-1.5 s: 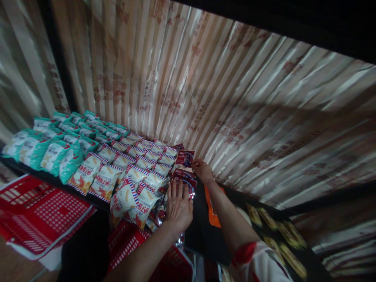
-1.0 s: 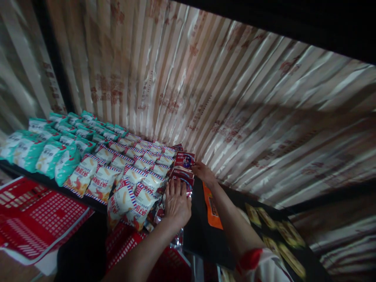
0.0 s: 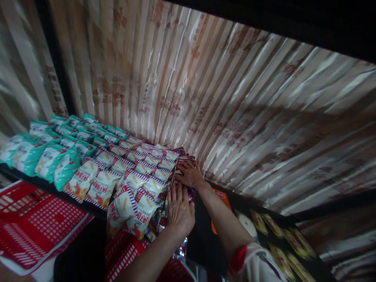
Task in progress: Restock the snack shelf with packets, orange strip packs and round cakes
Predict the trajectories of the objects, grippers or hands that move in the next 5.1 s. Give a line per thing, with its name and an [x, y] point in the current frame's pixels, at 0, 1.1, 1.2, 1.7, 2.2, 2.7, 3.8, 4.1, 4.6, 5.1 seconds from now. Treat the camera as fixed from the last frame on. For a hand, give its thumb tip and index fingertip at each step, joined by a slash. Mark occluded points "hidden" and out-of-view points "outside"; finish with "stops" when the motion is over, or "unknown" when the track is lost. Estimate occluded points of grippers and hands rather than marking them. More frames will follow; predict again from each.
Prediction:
left hand: [192, 203]/[185, 187] [183, 196]/[179, 183] [183, 196]/[178, 183] [181, 194]/[178, 181] [179, 194]/[181, 184] [176, 197]/[179, 186] [170, 201]/[176, 188] [172, 207]/[177, 194] [180, 258]/[189, 245] outside/[187, 277]
right hand: [175, 176]/[177, 167] [173, 173]/[175, 167] [173, 173]/[175, 168] [173, 172]/[174, 169] [184, 166]/[180, 164] [200, 187]/[197, 182] [202, 219]/[198, 213] [205, 226]/[201, 218] [201, 247]/[198, 236] [193, 281]/[187, 263]

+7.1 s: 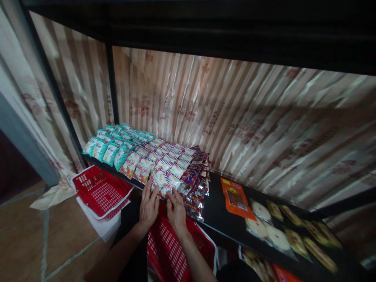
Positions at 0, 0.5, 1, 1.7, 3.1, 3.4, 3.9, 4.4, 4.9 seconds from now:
white snack bag with striped edge: [158, 179] [160, 179] [157, 177] [158, 172] stops
left hand: [156, 198]/[159, 187] [156, 191]/[153, 177] [157, 187]/[150, 174] [158, 181]/[152, 168] [155, 183]/[150, 171] [152, 183]/[149, 172] [152, 181]/[145, 170] [153, 181]/[146, 170] [150, 175]/[143, 165]
right hand: [170, 201]/[167, 193] [170, 200]/[166, 194] [169, 202]/[166, 194] [169, 202]/[164, 195] [158, 187]/[157, 178] [157, 186]/[156, 178] [155, 186]/[156, 177] stops

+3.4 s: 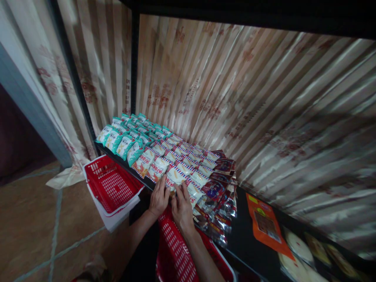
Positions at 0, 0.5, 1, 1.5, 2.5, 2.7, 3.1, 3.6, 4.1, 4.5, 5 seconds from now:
white snack bag with striped edge: [193, 193] [193, 194] [192, 193] [191, 194] [190, 194] [186, 198] stops
left hand: [168, 189]/[166, 176] [169, 187]/[162, 174] [169, 186]/[163, 172] [166, 179]/[159, 166] [167, 180]/[158, 166] [166, 181]/[158, 167] [169, 188]/[162, 172] [179, 233]/[187, 220] [192, 278]/[202, 269] outside outside
right hand: [175, 196]/[174, 185] [172, 195]/[174, 183] [171, 195]/[173, 182] [172, 194]/[174, 180] [174, 205]/[172, 190] [177, 215]/[175, 199] [187, 235]/[183, 219] [187, 260]/[183, 241] outside/[192, 266] outside outside

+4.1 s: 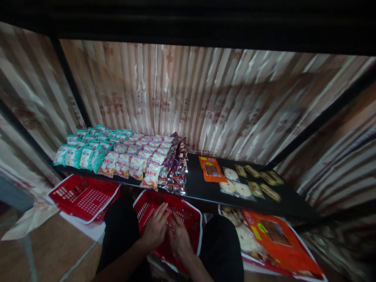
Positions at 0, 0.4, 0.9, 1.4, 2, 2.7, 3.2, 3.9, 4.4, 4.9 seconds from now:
orange snack strip pack: [211, 169] [211, 169] [211, 169] [211, 169] [211, 169] [213, 170] [211, 168] [207, 176] [205, 199] [217, 214]
left hand: [164, 223]/[171, 214] [168, 239]/[174, 227] [161, 242]/[170, 229] [162, 242]/[172, 232] [165, 241]/[174, 230] [206, 227]/[210, 218] [205, 235]/[207, 226] [205, 209]/[206, 209] [205, 204]/[205, 200] [219, 230]/[217, 217]
right hand: [172, 227]/[166, 218] [175, 236]/[170, 227] [172, 236]/[166, 229] [176, 233]/[169, 229] [175, 229]/[167, 225] [216, 186]/[210, 180] [215, 181]/[212, 181] [216, 187]/[212, 185] [220, 220]/[213, 215] [246, 232]/[244, 221]

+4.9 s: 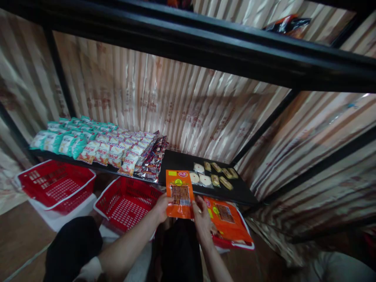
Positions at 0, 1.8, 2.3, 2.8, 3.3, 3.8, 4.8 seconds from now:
orange snack strip pack: [180, 194] [206, 224] [193, 207] [189, 194] [183, 173] [180, 174] [178, 162]
left hand: [175, 201]/[176, 193] [200, 224]/[198, 219] [185, 206]/[180, 194] unknown

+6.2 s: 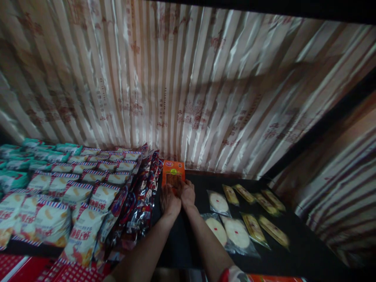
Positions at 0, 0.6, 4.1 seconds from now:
left hand: [174, 195]/[170, 186] [183, 211]/[183, 196] outside
right hand: [181, 187]/[179, 183] [197, 197]/[194, 188] outside

